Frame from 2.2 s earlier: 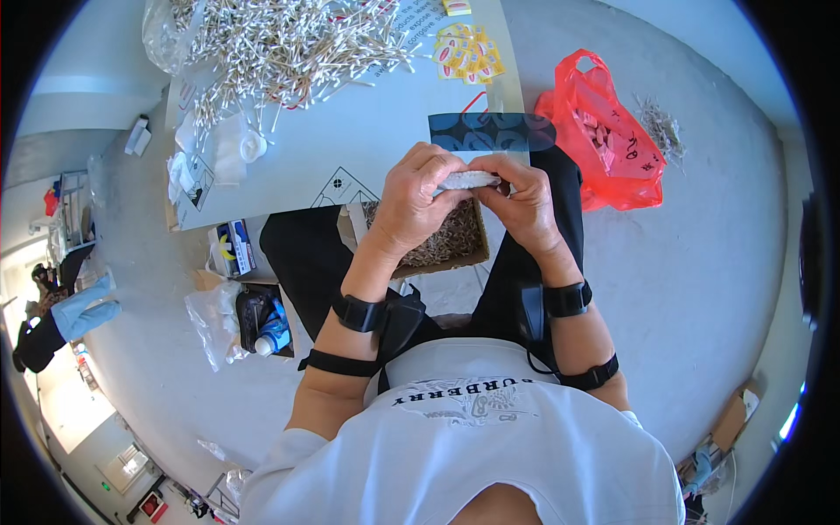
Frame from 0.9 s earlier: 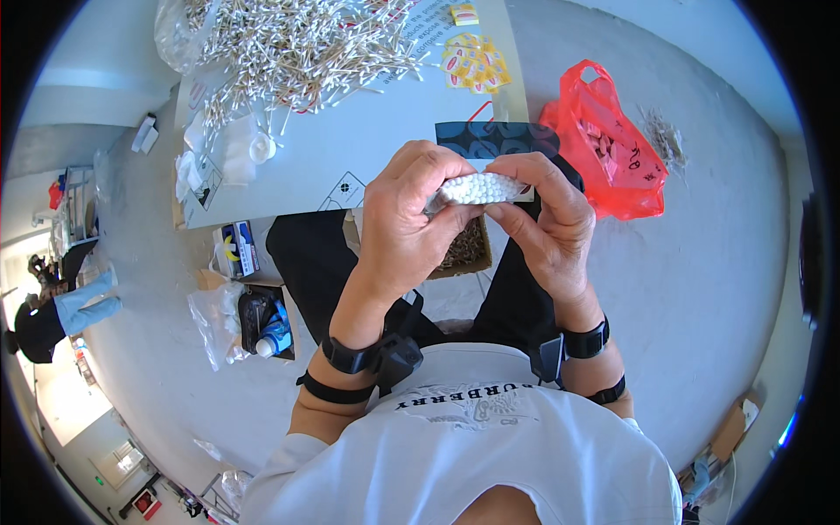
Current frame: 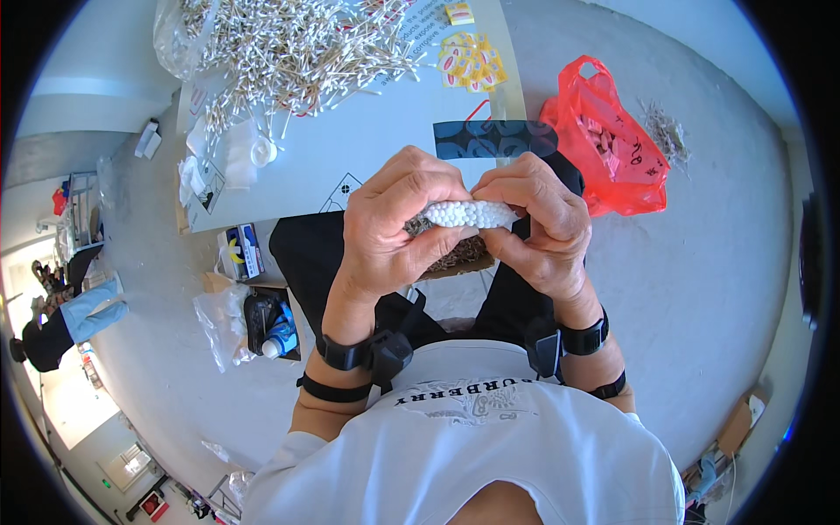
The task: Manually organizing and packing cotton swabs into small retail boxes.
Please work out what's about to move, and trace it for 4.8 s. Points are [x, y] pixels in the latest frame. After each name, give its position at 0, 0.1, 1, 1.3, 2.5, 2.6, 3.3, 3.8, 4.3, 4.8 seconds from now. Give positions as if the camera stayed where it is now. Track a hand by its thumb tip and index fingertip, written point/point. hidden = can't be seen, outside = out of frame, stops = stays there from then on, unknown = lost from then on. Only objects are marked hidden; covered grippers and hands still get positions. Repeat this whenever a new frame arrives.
clear packet of cotton swabs with yellow label: [465, 215] [465, 210] [468, 203] [475, 200] [461, 174] stops
left hand: [468, 227]/[463, 202] [469, 221]/[458, 190] [471, 218]/[469, 181] [443, 207]/[462, 155] [446, 167]/[453, 159] [448, 170]/[455, 159] [456, 174]/[458, 175] [445, 188]/[456, 165] [446, 174]/[457, 168] [451, 178]/[459, 168]
right hand: [487, 228]/[485, 199] [486, 224]/[483, 192] [484, 212]/[487, 186] [495, 161]/[488, 154] [477, 168]/[472, 157] [474, 169]/[471, 159] [475, 175]/[469, 175] [484, 187]/[472, 168] [489, 175]/[474, 167] [481, 178]/[472, 165]

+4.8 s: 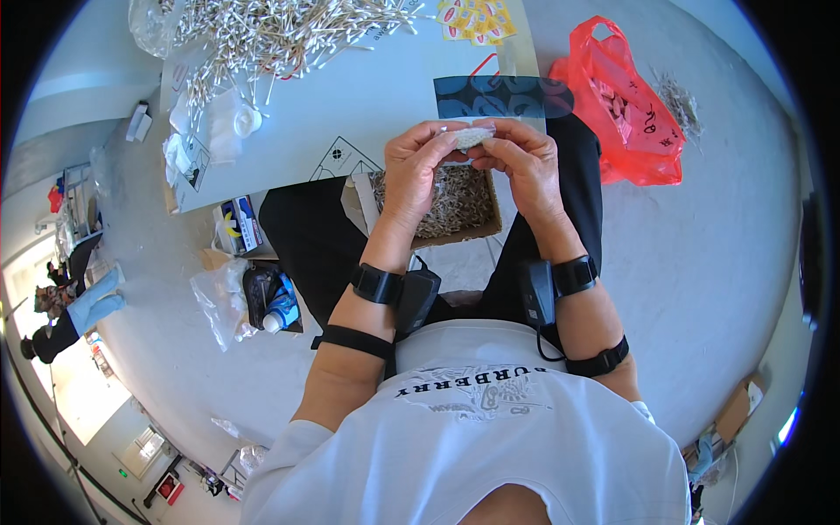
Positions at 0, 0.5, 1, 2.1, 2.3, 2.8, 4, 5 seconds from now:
clear packet of cotton swabs with yellow label: [467, 139] [465, 137] [469, 134] [475, 159] [480, 157] [486, 135] hidden hidden
left hand: [454, 139]/[463, 128] [468, 148]/[465, 125] [478, 146]/[465, 128] [462, 127]/[455, 125] [461, 130]/[456, 129] [464, 152]/[465, 134] [560, 208]/[559, 181] [584, 225]/[577, 193]
right hand: [488, 139]/[478, 124] [480, 145]/[477, 122] [480, 147]/[479, 131] [479, 131]/[474, 134] [482, 133]/[476, 140] [492, 156]/[495, 124] [588, 64]/[588, 57] [531, 76]/[529, 72]

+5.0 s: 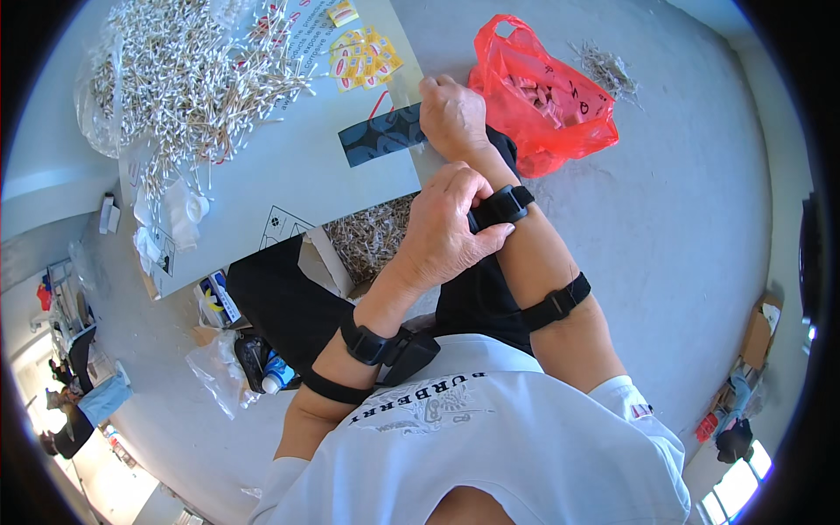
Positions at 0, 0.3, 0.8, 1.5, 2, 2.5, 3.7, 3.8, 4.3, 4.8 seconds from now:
empty clear plastic bag: hidden hidden hidden hidden hidden hidden [188, 229] [183, 236] [347, 196] [376, 171]
left hand: [502, 225]/[484, 198] [489, 217]/[470, 193] [505, 228]/[488, 203] [458, 194]/[451, 189] [487, 208]/[480, 199] [276, 148]/[262, 138] [178, 236]/[173, 236] [193, 230]/[186, 228] [201, 204]/[199, 206] [214, 192]/[216, 198]
right hand: [428, 99]/[426, 96] [420, 104]/[415, 100] [433, 83]/[428, 79] [454, 76]/[450, 73] [447, 53]/[444, 49] [334, 97]/[341, 83] [349, 132]/[348, 122] [319, 144]/[324, 155] [338, 176]/[330, 184] [389, 150]/[373, 158]

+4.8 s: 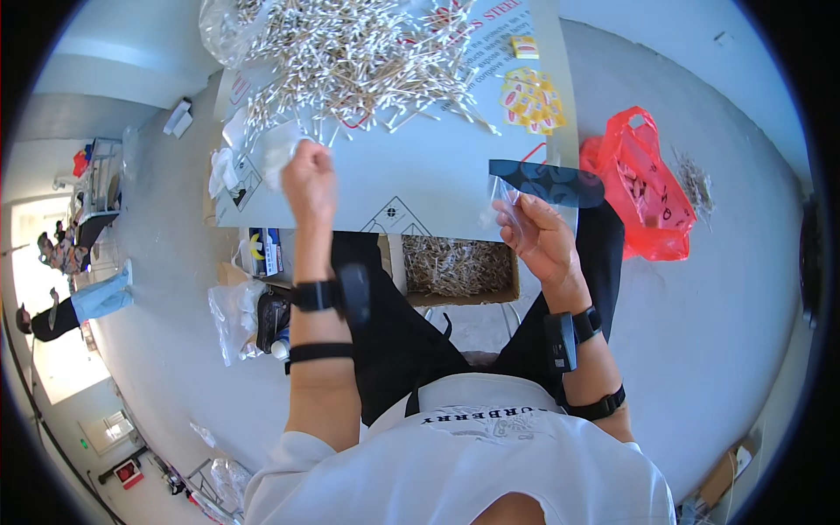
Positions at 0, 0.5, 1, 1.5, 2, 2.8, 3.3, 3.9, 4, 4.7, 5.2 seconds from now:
empty clear plastic bag: [507, 210] [536, 218] [573, 225] [577, 235] [602, 214] [612, 177] [616, 189] [605, 197] [601, 194] [587, 192] [579, 189]
left hand: [333, 153]/[331, 159] [527, 214]/[525, 222] [565, 232]/[556, 233] [564, 225]/[564, 224] [591, 205]/[599, 202] [593, 162]/[593, 160] [590, 170]/[592, 167] [577, 167]/[573, 165] [572, 166]/[567, 163] [561, 162]/[558, 158] [422, 142]/[420, 119]
right hand: [527, 197]/[508, 196] [560, 207]/[554, 204] [570, 222]/[565, 229] [576, 227]/[574, 237] [598, 227]/[602, 230] [606, 188]/[599, 189] [600, 191]/[594, 192] [574, 191]/[573, 201] [569, 192]/[569, 203] [556, 202]/[559, 215] [493, 145]/[507, 141]

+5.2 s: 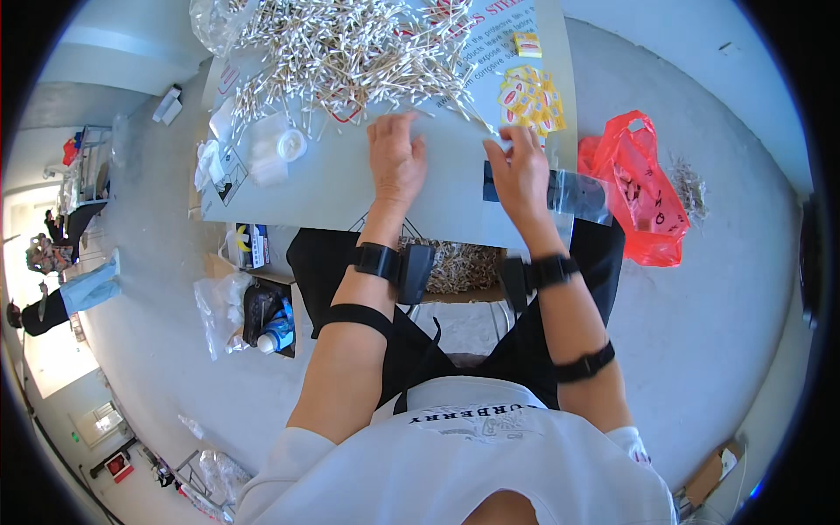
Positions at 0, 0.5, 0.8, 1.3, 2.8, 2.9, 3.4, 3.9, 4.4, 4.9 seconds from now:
small bunch of cotton swabs: hidden [474, 151] [468, 180] [475, 184] [471, 181] [463, 182] [463, 183] [466, 179] stops
left hand: [418, 138]/[417, 114] [448, 151]/[450, 137] [446, 156]/[454, 145] [455, 167]/[458, 167] [450, 157]/[447, 146] [420, 133]/[411, 120] [437, 154]/[434, 152] [447, 159]/[450, 156] [451, 164]/[454, 162] [456, 166]/[454, 159]
right hand: [491, 146]/[506, 142] [501, 164]/[505, 163] [480, 183]/[482, 178] [478, 192]/[485, 178] [478, 194]/[488, 162] [476, 195]/[486, 164] [474, 193]/[484, 164] [469, 160]/[478, 142] [476, 153]/[476, 150] [470, 169]/[478, 151]

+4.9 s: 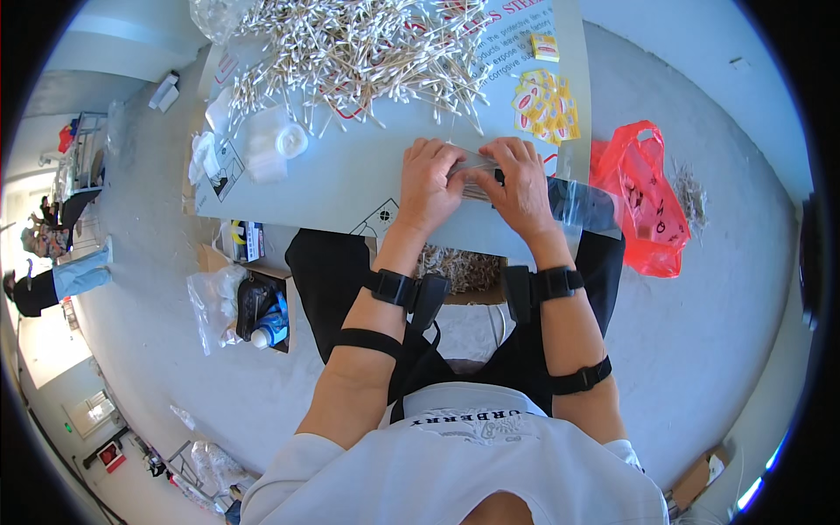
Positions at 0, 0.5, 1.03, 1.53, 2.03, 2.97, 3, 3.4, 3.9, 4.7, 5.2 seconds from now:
small bunch of cotton swabs: [475, 177] [476, 186] [476, 186] [476, 187] [487, 182] [493, 185] [495, 186] [493, 186] [498, 186] [491, 184] [491, 184]
left hand: [463, 169]/[462, 162] [445, 145]/[443, 145] [446, 158]/[445, 155] [441, 160]/[447, 143] [491, 196]/[477, 150] [462, 154]/[442, 123] [466, 154]/[447, 123] [482, 184]/[468, 134] [502, 219]/[500, 163] [456, 135]/[444, 140] [459, 285]/[467, 274]
right hand: [478, 173]/[487, 155] [475, 164]/[495, 141] [474, 137]/[486, 126] [505, 144]/[510, 148] [495, 163]/[492, 158] [541, 169]/[532, 144] [541, 169]/[531, 145] [565, 181]/[551, 158] [517, 197]/[528, 174] [549, 180]/[547, 165] [566, 195]/[561, 182]

